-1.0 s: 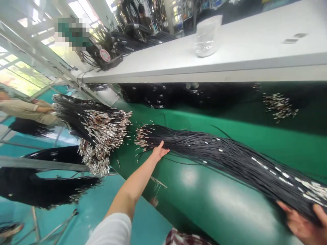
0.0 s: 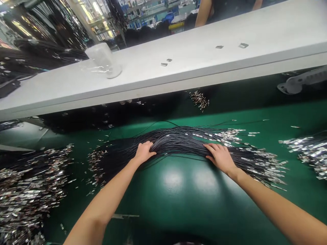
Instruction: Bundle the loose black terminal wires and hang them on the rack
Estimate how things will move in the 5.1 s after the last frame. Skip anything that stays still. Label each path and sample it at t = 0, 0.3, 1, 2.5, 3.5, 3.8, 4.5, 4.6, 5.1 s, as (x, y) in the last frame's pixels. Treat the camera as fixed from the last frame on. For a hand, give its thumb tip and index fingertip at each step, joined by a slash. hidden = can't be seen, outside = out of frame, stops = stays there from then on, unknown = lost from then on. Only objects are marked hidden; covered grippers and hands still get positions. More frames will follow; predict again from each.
large bundle of black terminal wires: (179, 142) (177, 142) (178, 142) (172, 147) (169, 149) (182, 152) (180, 146) (181, 147) (189, 147)
left hand: (155, 153)/(152, 149) (143, 167)/(140, 154) (151, 145)/(152, 132) (121, 178)/(116, 171) (204, 225)/(206, 216) (219, 216)/(220, 211) (222, 199)/(223, 195) (221, 200)/(222, 198) (231, 235)/(234, 238)
right hand: (207, 154)/(203, 145) (207, 160)/(204, 146) (204, 157)/(200, 143) (218, 170)/(218, 165) (275, 242)/(274, 234) (256, 194)/(248, 201) (278, 227)/(271, 226) (279, 236)/(273, 234) outside/(264, 221)

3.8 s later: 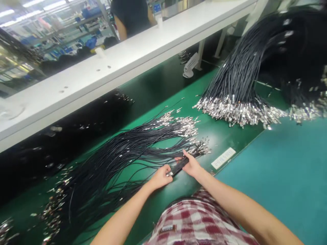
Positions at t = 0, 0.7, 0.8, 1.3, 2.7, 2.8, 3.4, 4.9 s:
large bundle of black terminal wires: (126, 150) (128, 146) (130, 146) (134, 142) stops
small bunch of black terminal wires: hidden hidden hidden (179, 180) (184, 179) (185, 179) (185, 188) (176, 192)
left hand: (171, 177)/(171, 173) (172, 166)/(173, 162) (172, 166)/(174, 165) (177, 182)/(180, 183) (204, 170)/(206, 174) (206, 170)/(208, 171) (190, 182)/(185, 189) (165, 201)/(170, 201)
right hand: (180, 148)/(180, 155) (201, 159)/(201, 161) (204, 164)/(203, 165) (191, 166)/(188, 161) (203, 171)/(201, 171) (203, 171)/(201, 171) (202, 165)/(202, 175) (198, 163)/(192, 162)

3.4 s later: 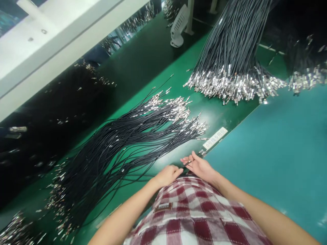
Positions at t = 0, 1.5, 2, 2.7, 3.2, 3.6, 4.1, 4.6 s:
small bunch of black terminal wires: (176, 173) (167, 178) (170, 179) (168, 177) stops
left hand: (181, 167)/(177, 173) (157, 187)/(163, 186) (164, 180)/(163, 173) (169, 148)/(170, 149) (172, 170)/(172, 174) (170, 153)/(172, 150) (171, 152)/(168, 152) (170, 150)/(167, 154)
right hand: (192, 150)/(192, 160) (187, 150)/(182, 148) (188, 149)/(194, 164) (192, 148)/(196, 161) (188, 152)/(186, 148) (192, 149)/(190, 156) (192, 148)/(190, 155) (191, 148)/(187, 147)

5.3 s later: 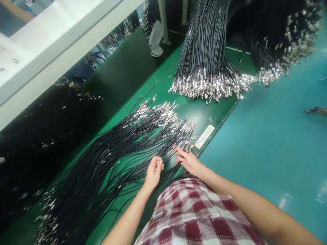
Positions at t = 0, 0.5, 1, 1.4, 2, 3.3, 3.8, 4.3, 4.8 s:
small bunch of black terminal wires: (166, 181) (164, 183) (165, 187) (164, 185) (166, 186) (163, 196) (169, 188) (168, 184) (168, 188)
left hand: (163, 160)/(162, 164) (159, 184)/(159, 188) (167, 173)/(167, 176) (160, 158)/(163, 158) (162, 191)/(166, 192) (160, 185)/(165, 173) (174, 159)/(175, 153) (178, 163)/(176, 162) (171, 162)/(172, 161)
right hand: (178, 147)/(176, 150) (177, 152)/(176, 156) (184, 158)/(184, 160) (186, 158)/(185, 160) (184, 153)/(184, 156) (195, 159)/(200, 175) (191, 154)/(197, 168) (193, 153)/(187, 155) (190, 160)/(189, 168)

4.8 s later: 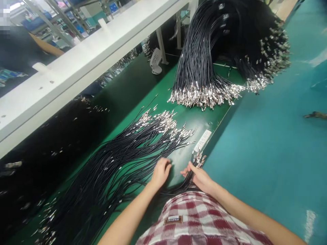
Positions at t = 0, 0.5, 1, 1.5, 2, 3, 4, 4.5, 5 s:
left hand: (171, 166)/(172, 166) (169, 151)/(168, 152) (174, 170)/(170, 171) (176, 183)/(174, 186) (162, 160)/(162, 164) (162, 176)/(163, 175) (161, 152)/(162, 153) (172, 184)/(173, 188) (164, 156)/(165, 156)
right hand: (188, 162)/(189, 171) (189, 159)/(188, 165) (188, 158)/(185, 160) (191, 158)/(191, 164) (191, 157)/(191, 164) (184, 162)/(183, 159) (189, 160)/(189, 165) (188, 160)/(187, 164) (190, 160)/(190, 167)

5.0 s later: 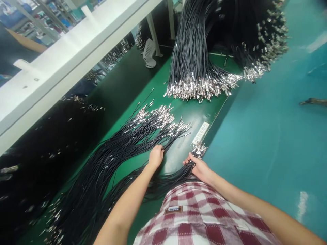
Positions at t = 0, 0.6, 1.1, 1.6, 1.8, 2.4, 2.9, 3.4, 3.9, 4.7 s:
left hand: (163, 150)/(164, 150) (172, 174)/(173, 177) (163, 152)/(164, 152) (164, 151)/(163, 153) (163, 151)/(164, 152) (167, 174)/(169, 172) (169, 173)/(171, 170) (168, 159)/(168, 157) (165, 154)/(164, 154) (178, 167)/(180, 169)
right hand: (188, 153)/(189, 159) (188, 154)/(186, 154) (189, 153)/(188, 158) (188, 153)/(188, 157) (188, 152)/(187, 156) (187, 153)/(185, 153) (187, 153)/(184, 152) (188, 152)/(189, 159) (187, 152)/(188, 157) (188, 154)/(185, 157)

